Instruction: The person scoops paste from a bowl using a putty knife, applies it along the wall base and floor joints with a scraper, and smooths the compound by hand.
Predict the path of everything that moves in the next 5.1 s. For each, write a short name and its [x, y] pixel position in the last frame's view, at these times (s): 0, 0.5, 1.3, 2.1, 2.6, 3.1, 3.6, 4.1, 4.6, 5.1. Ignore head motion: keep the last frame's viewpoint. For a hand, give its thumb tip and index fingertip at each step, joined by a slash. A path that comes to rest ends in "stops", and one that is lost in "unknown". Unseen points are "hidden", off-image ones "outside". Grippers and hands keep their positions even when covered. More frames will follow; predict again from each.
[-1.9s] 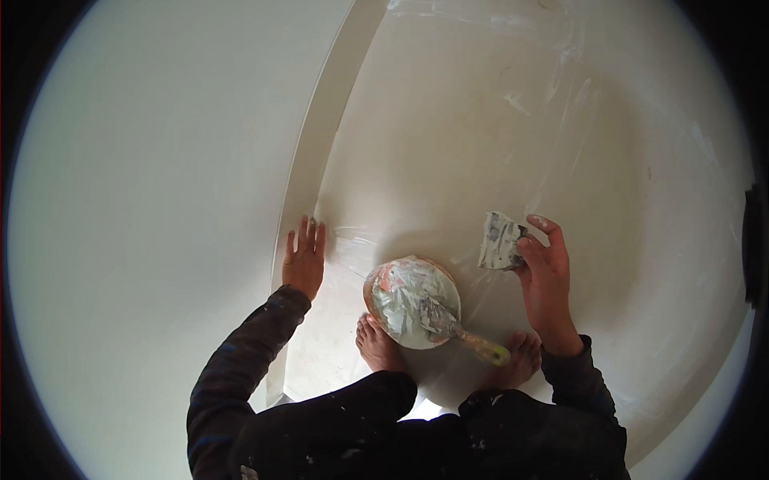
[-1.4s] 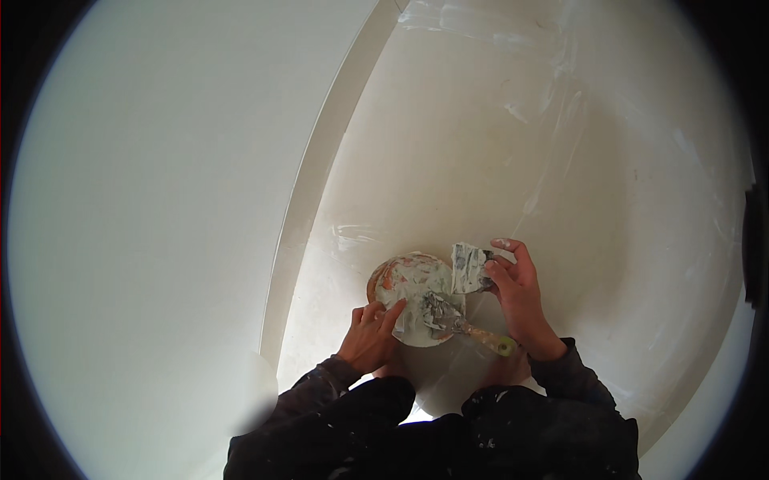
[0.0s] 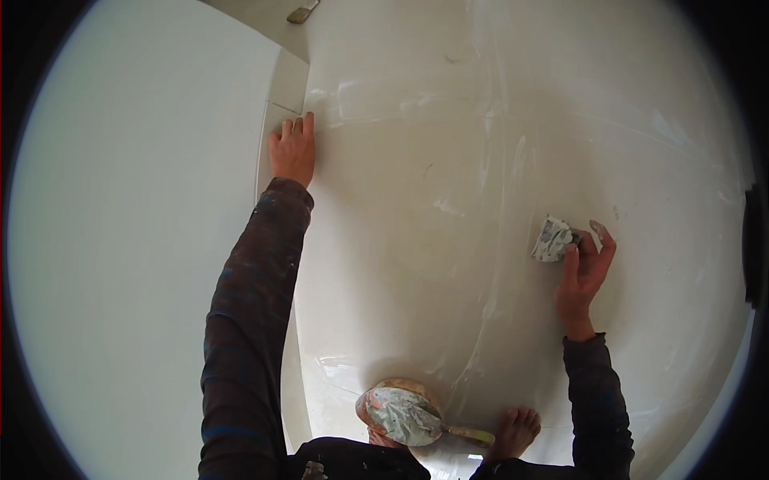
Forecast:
small paste-covered scraper: [554, 240] [555, 231] [561, 220] [561, 217] [566, 210] [566, 215] [566, 208] [566, 205] [570, 203] [569, 197]
left hand: [300, 141]/[304, 118] [299, 198]/[297, 173] [308, 144]/[312, 111] [312, 248]/[310, 222] [307, 218]/[300, 181] [324, 142]/[321, 114] [328, 276]/[320, 253] [334, 360]/[329, 332] [330, 292]/[325, 268] [333, 353]/[330, 327]
right hand: [572, 246]/[592, 223] [572, 236]/[591, 213] [576, 225]/[591, 200] [576, 220]/[595, 195] [580, 214]/[596, 187] [582, 219]/[598, 193] [581, 211]/[596, 186] [580, 207]/[594, 181] [585, 205]/[599, 181] [587, 198]/[600, 175]

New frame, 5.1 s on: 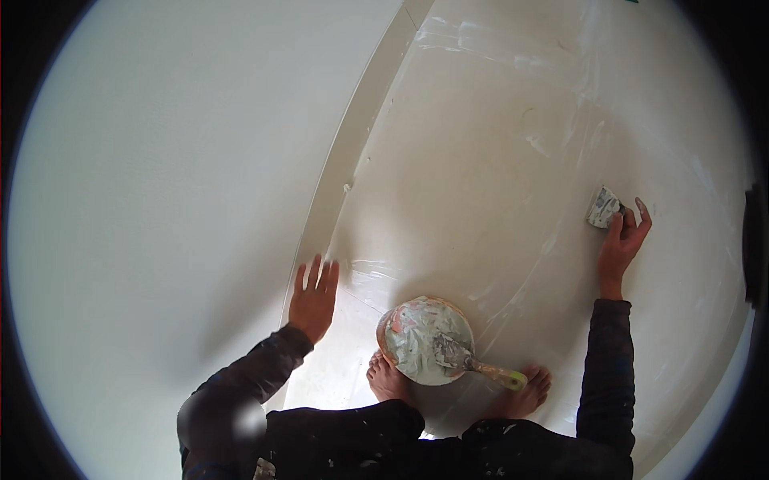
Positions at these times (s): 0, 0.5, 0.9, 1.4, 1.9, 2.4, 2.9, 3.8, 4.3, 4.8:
small paste-covered scraper: [604, 208] [605, 209] [604, 209] [607, 208] [607, 198] [611, 191] [614, 180] [619, 161] [621, 152] [623, 144]
left hand: [326, 288]/[332, 259] [330, 254]/[336, 227] [313, 332]/[317, 306] [356, 233]/[355, 204] [323, 329]/[326, 303] [383, 100]/[398, 76] [337, 238]/[344, 212] [327, 271]/[335, 243] [333, 282]/[336, 251] [361, 239]/[346, 224]
right hand: [619, 214]/[635, 200] [617, 215]/[635, 201] [618, 214]/[634, 199] [620, 213]/[636, 197] [621, 203]/[637, 187] [625, 195]/[641, 179] [628, 181]/[642, 170] [632, 163]/[646, 150] [634, 154]/[646, 142] [636, 144]/[647, 131]

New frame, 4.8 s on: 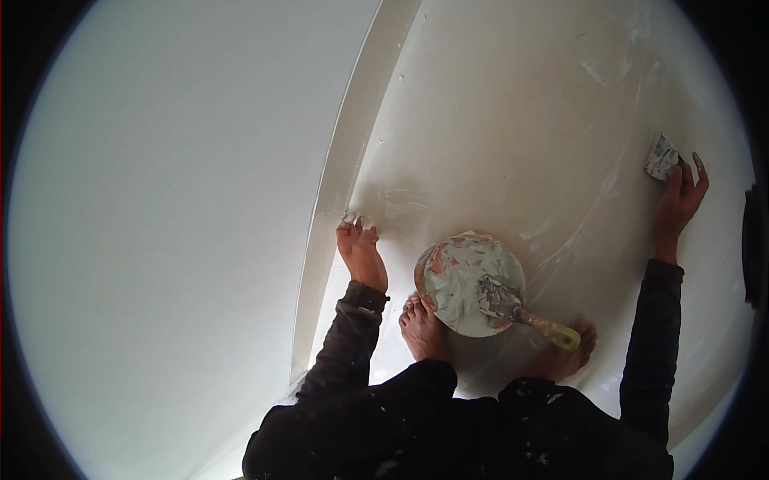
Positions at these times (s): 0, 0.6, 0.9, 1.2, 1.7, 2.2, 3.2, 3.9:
orange bowl of white paste: [470, 284] [470, 284] [481, 266] [488, 260] [505, 233] [499, 218] [394, 337] [369, 392]
putty knife with yellow-green handle: [526, 317] [526, 317] [540, 298] [547, 291] [569, 251] [561, 215] [441, 359] [403, 413]
small paste-covered scraper: [663, 160] [666, 148] [633, 202] [636, 195] [640, 153] [672, 182] [469, 416] [430, 443]
left hand: [370, 232]/[355, 214] [414, 229]/[414, 204] [426, 265]/[414, 236] [438, 263]/[419, 231] [438, 237]/[423, 211] [452, 234]/[435, 214] [375, 373]/[374, 361] [329, 393]/[325, 386]
right hand: [678, 166]/[691, 154] [680, 155]/[691, 141] [649, 205]/[659, 182] [650, 191]/[657, 163] [654, 159]/[656, 132] [683, 191]/[688, 172] [470, 425]/[486, 421] [433, 449]/[444, 448]

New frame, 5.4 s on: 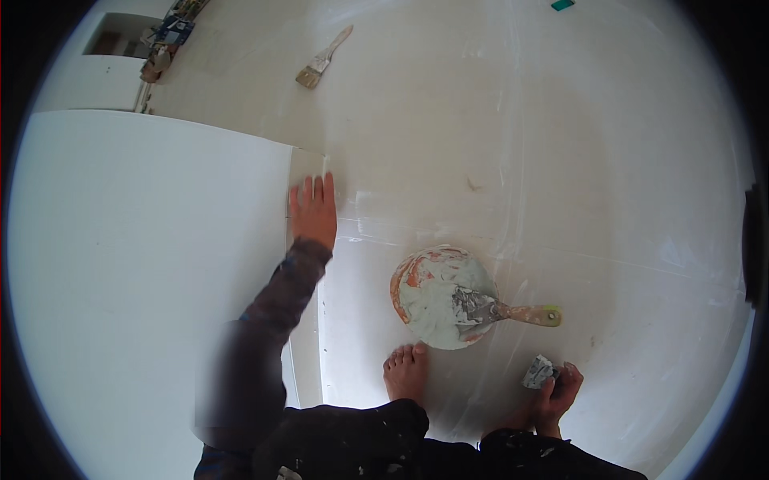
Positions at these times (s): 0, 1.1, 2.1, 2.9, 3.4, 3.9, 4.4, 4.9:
putty knife with yellow-green handle: [507, 312] [507, 312] [507, 312] [507, 312] [507, 312] [561, 258] [568, 282] [608, 210]
small paste-covered scraper: [541, 373] [552, 354] [319, 176] [330, 150] [339, 248] [336, 254] stops
left hand: [324, 205]/[326, 176] [328, 277]/[328, 244] [355, 296]/[343, 271] [334, 290]/[323, 267] [327, 284]/[315, 265] [365, 266]/[354, 241] [406, 246]/[392, 217] [407, 251]/[389, 224]
right hand: [549, 380]/[566, 365] [561, 366]/[572, 350] [347, 185]/[339, 179] [354, 165]/[347, 160] [364, 259]/[356, 252] [554, 257]/[549, 230] [585, 279]/[555, 247] [594, 201]/[562, 171]

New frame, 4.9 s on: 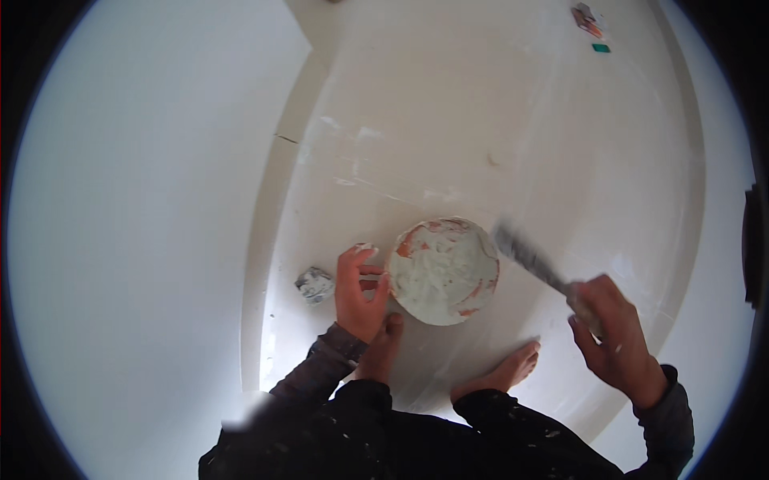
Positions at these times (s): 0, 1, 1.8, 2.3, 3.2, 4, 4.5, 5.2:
putty knife with yellow-green handle: [556, 280] [357, 165] [463, 225] [500, 290] [489, 287] stops
left hand: [380, 278]/[368, 250] [329, 282]/[315, 257] [313, 241]/[315, 210] [297, 208]/[305, 183] [297, 219]/[303, 190] [298, 215]/[307, 173] [295, 252]/[295, 205] [311, 219]/[304, 181]
right hand: [573, 319]/[564, 294] [374, 180]/[372, 169] [490, 249]/[479, 229] [520, 309]/[509, 291] [509, 303]/[505, 287] stops

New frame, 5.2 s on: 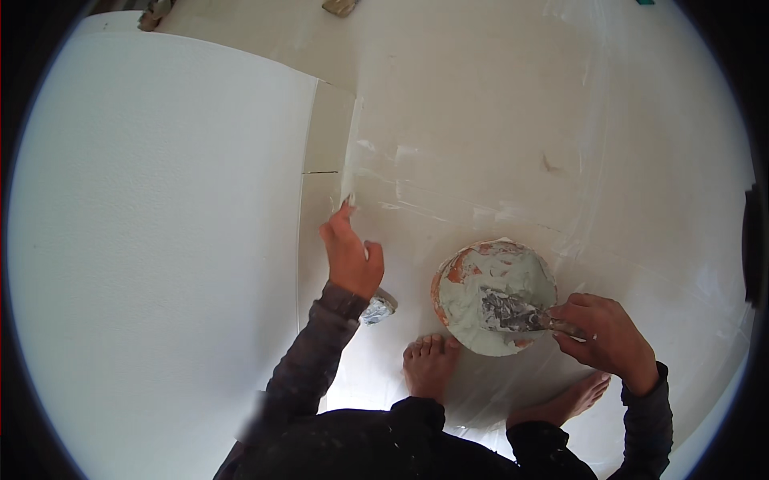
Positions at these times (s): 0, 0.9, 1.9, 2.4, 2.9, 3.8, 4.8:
small paste-covered scraper: [379, 307] [379, 307] [379, 307] [379, 307] [379, 307] [370, 281] [336, 177]
left hand: [364, 247]/[353, 212] [387, 229]/[375, 199] [322, 218]/[337, 174] [313, 236]/[326, 181] [334, 282]/[327, 242] [288, 311]/[297, 258] [365, 319]/[349, 301]
right hand: [562, 339]/[557, 317] [560, 337]/[556, 312] [596, 277]/[595, 257] [602, 274]/[602, 257] [428, 379]/[413, 351] [382, 282]/[372, 273] [338, 192]/[343, 175]

